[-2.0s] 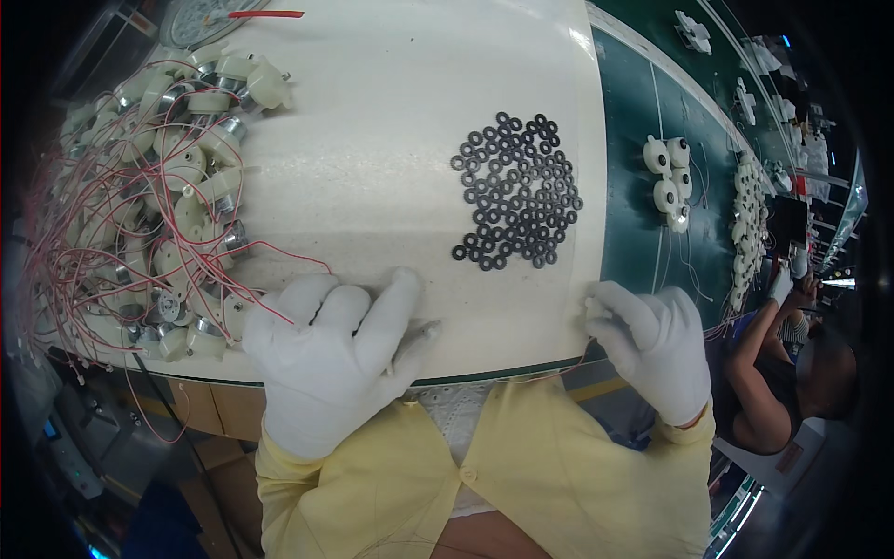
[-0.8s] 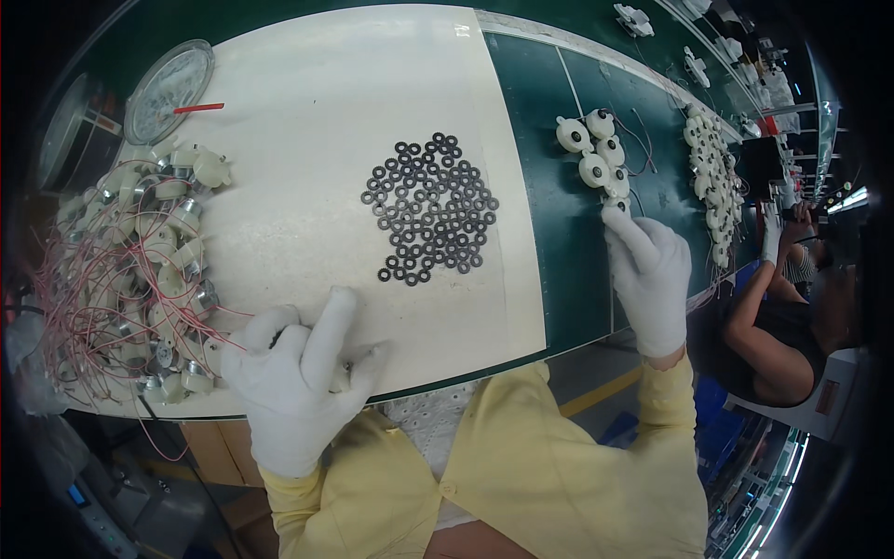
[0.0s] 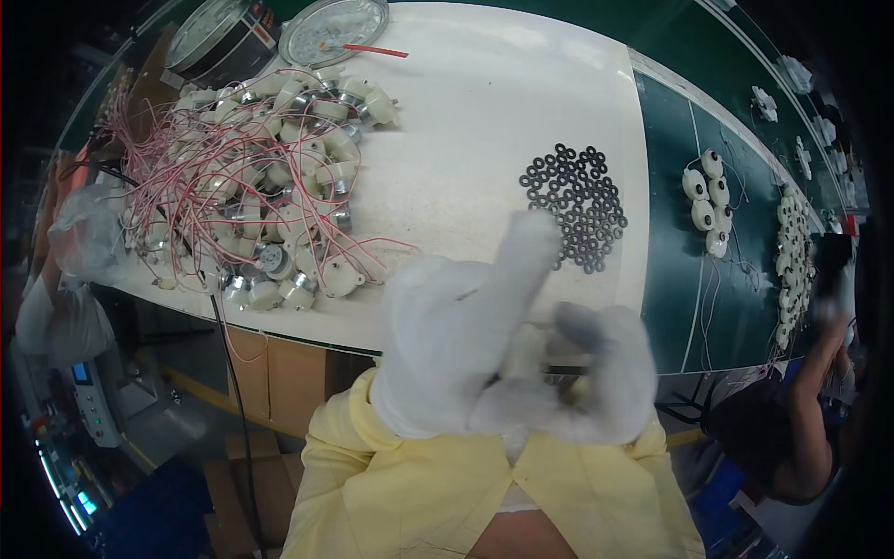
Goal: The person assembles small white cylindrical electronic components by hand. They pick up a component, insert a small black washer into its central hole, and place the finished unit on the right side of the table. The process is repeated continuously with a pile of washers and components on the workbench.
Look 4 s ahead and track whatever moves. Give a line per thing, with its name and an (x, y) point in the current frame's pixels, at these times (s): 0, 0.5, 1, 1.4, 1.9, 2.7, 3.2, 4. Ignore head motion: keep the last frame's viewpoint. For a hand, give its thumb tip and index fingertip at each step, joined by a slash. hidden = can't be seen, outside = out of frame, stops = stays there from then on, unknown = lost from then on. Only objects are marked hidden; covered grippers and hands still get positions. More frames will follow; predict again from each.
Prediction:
white geared motor with wires: (528, 356) (769, 409) (768, 365) (756, 377) (643, 329) (656, 276) (661, 265) (639, 274)
white geared motor with wires: hidden hidden hidden hidden (443, 219) (476, 278) (480, 275) (484, 281)
left hand: (569, 395)/(540, 223) (498, 273)/(517, 189) (372, 104)/(349, 73) (435, 185)/(424, 142) (397, 288)/(411, 241) (463, 278)/(486, 226) stops
right hand: (575, 386)/(607, 368) (761, 440)/(803, 358) (776, 387)/(792, 327) (752, 412)/(760, 331) (632, 340)/(638, 252) (642, 260)/(652, 271) (659, 258)/(669, 229) (649, 268)/(639, 251)

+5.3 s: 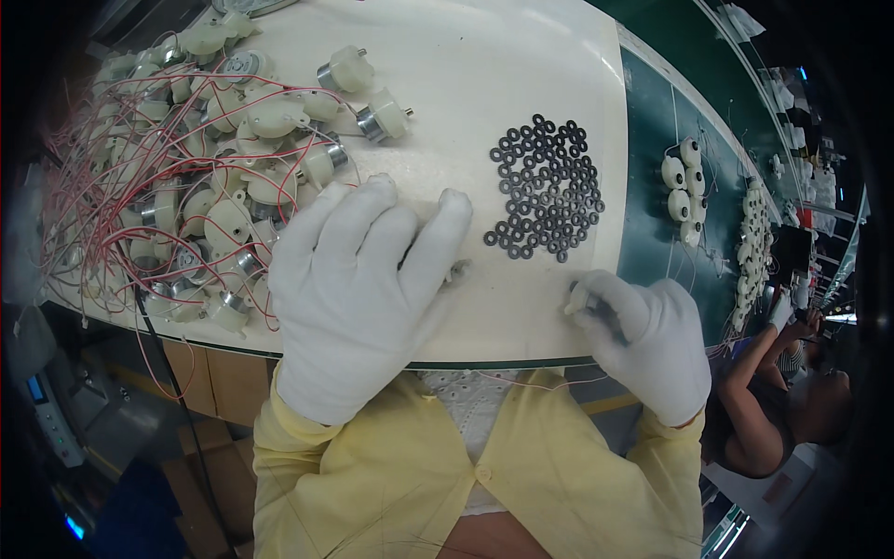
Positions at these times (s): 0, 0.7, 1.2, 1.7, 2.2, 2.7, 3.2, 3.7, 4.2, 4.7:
white geared motor with wires: (583, 303) (620, 287) (659, 263) (693, 223) stops
white geared motor with wires: (447, 273) (446, 266) (445, 261) (442, 264) (442, 262) (447, 264) (449, 265) (451, 268) (519, 363) (741, 387)
left hand: (426, 265)/(452, 202) (424, 264)/(448, 201) (415, 261)/(443, 198) (417, 260)/(443, 200) (416, 257)/(441, 196) (420, 260)/(443, 201) (423, 265)/(445, 206) (424, 265)/(447, 205) (520, 361)/(504, 251) (464, 268)/(484, 192)
right hand: (581, 309)/(593, 301) (642, 267)/(642, 254) (643, 260)/(658, 242) (688, 262)/(707, 234) (786, 237)/(803, 208) (643, 188)/(676, 139) (648, 185)/(678, 137) (652, 207)/(698, 154) (460, 376)/(471, 298) (734, 410)/(755, 353)

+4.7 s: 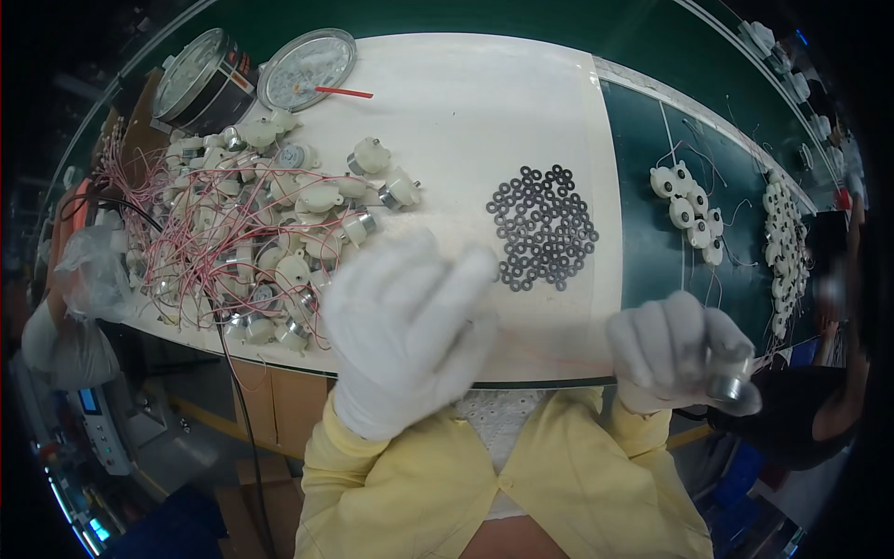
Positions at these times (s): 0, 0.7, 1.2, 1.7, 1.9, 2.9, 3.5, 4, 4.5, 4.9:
white geared motor with wires: (729, 380) (629, 285) (594, 289) (577, 296) (584, 303) (651, 285) (704, 264) stops
white geared motor with wires: (400, 191) (469, 334) (475, 348) hidden hidden (444, 351) (439, 355) (507, 418) (689, 334) (624, 301)
white geared motor with wires: (369, 157) (369, 157) (369, 157) (369, 157) (369, 157) (369, 157) (369, 157) (369, 157) (425, 220) (471, 275)
left hand: (468, 300)/(471, 239) (466, 325)/(472, 271) (479, 341)/(485, 294) (472, 362)/(478, 309) (473, 362)/(472, 302) (450, 345)/(460, 290) (447, 358)/(444, 307) (528, 465)/(538, 302) (404, 170)/(387, 132) (457, 259)/(464, 220)
right hand: (743, 412)/(742, 343) (631, 286)/(642, 232) (599, 310)/(601, 265) (598, 323)/(585, 286) (611, 325)/(594, 298) (639, 310)/(646, 283) (769, 336)/(784, 297) (490, 425)/(493, 402) (715, 296)/(666, 281) (608, 315)/(625, 279)

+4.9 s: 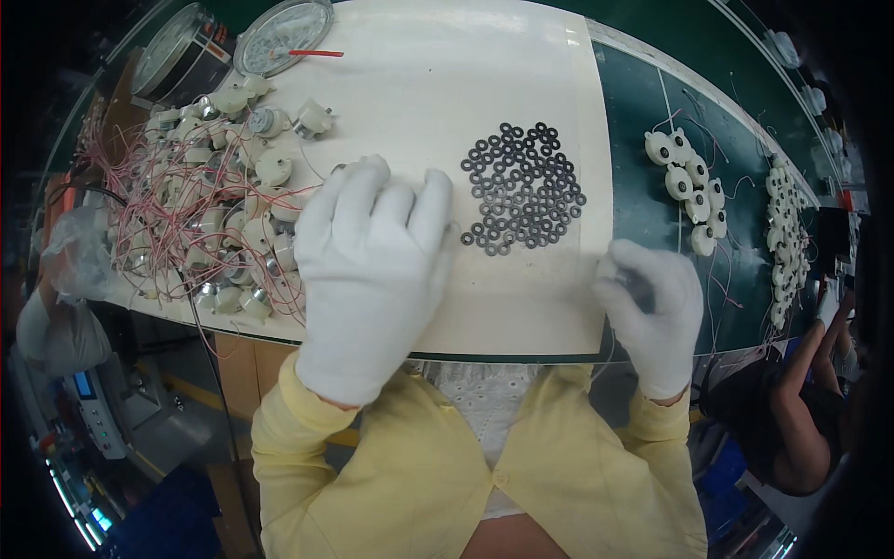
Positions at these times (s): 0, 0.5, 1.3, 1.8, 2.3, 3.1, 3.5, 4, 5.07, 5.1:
white geared motor with wires: (615, 274) (602, 252) (582, 272) (625, 254) (653, 269) (694, 237) stops
white geared motor with wires: (444, 238) (432, 289) (443, 301) (433, 306) (419, 307) (465, 294) (473, 332) (484, 388) (738, 410) (737, 407)
left hand: (431, 220)/(438, 178) (436, 289)/(429, 228) (448, 302)/(437, 244) (449, 298)/(431, 244) (431, 295)/(429, 238) (446, 328)/(451, 291) (291, 346)/(262, 309) (278, 298)/(209, 283) (319, 267)/(246, 218) (307, 289)/(233, 240)
right hand: (597, 289)/(617, 250) (603, 267)/(607, 227) (591, 292)/(588, 255) (635, 261)/(629, 232) (655, 274)/(665, 246) (475, 360)/(465, 294) (408, 347)/(383, 277) (454, 413)/(452, 390) (763, 441)/(773, 332) (771, 427)/(757, 333)

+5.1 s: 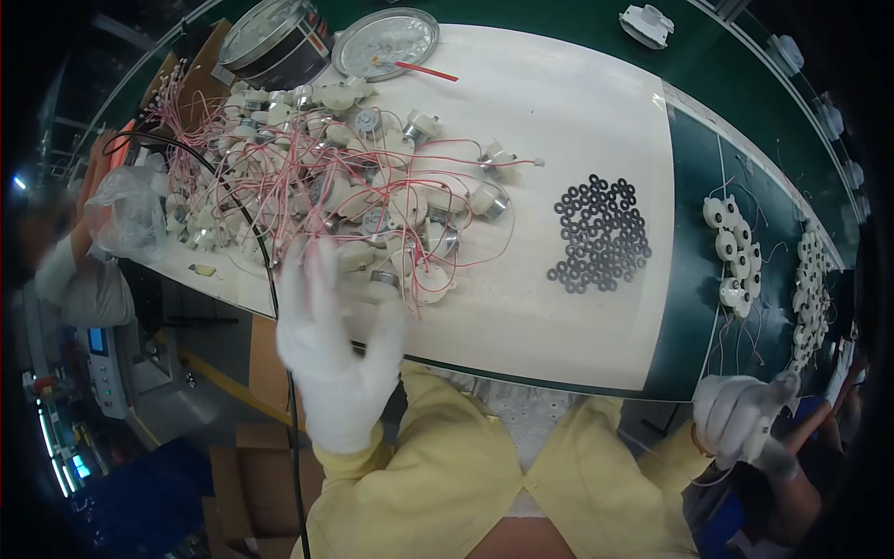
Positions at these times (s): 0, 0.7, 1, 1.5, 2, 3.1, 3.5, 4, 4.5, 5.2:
white geared motor with wires: (754, 439) (694, 340) (662, 308) (656, 314) (638, 328) (633, 317) (653, 330) (673, 321) (718, 267) (718, 268)
white geared motor with wires: (497, 159) (500, 237) (500, 271) (499, 323) (499, 323) (500, 330) (502, 333) (509, 325) (495, 349) (751, 376)
left hand: (389, 299)/(325, 238) (517, 189)/(506, 176) (531, 216)/(532, 201) (508, 339)/(524, 312) (509, 331)/(520, 313) (508, 327)/(526, 309) (497, 334)/(523, 310) (489, 333)/(516, 314) (484, 347)/(493, 322) (575, 359)/(597, 339)
right hand: (779, 459)/(776, 376) (720, 293)/(690, 309) (649, 296)/(671, 267) (651, 318)/(659, 289) (634, 345)/(642, 312) (641, 333)/(640, 311) (672, 312)/(660, 296) (664, 335)/(681, 310) (718, 295)/(724, 276) (717, 416)/(761, 313)

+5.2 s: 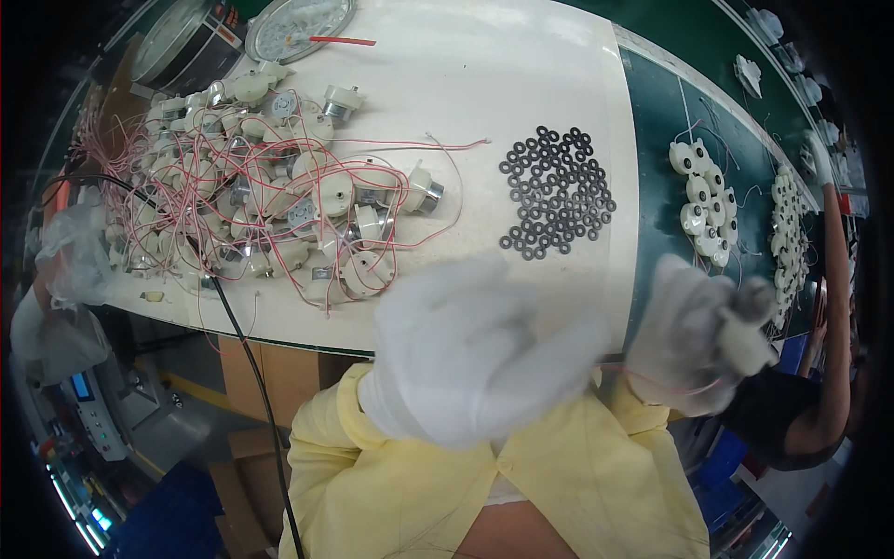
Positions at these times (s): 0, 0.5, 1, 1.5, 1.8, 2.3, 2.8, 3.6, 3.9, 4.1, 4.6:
white geared motor with wires: (743, 342) (674, 338) (628, 263) (625, 248) (610, 243) (612, 275) (619, 257) (659, 212) (678, 187) stops
white geared motor with wires: (422, 191) (433, 176) (493, 207) (500, 227) (459, 245) (445, 264) hidden hidden (450, 268) (455, 310) (560, 408)
left hand: (544, 336)/(567, 315) (428, 188)/(415, 146) (480, 212)/(479, 171) (489, 227)/(492, 182) (460, 252)/(480, 211) (442, 273)/(462, 228) (441, 271)/(460, 225) (446, 272)/(461, 231) (450, 274)/(470, 234) (458, 315)/(482, 304) (521, 352)/(524, 339)
right hand: (708, 384)/(750, 272) (687, 333)/(652, 287) (628, 264)/(624, 231) (625, 257)/(624, 215) (618, 259)/(611, 219) (619, 298)/(615, 267) (628, 264)/(628, 236) (650, 221)/(656, 196) (674, 205)/(688, 169) (616, 307)/(630, 237) (599, 461)/(501, 411)

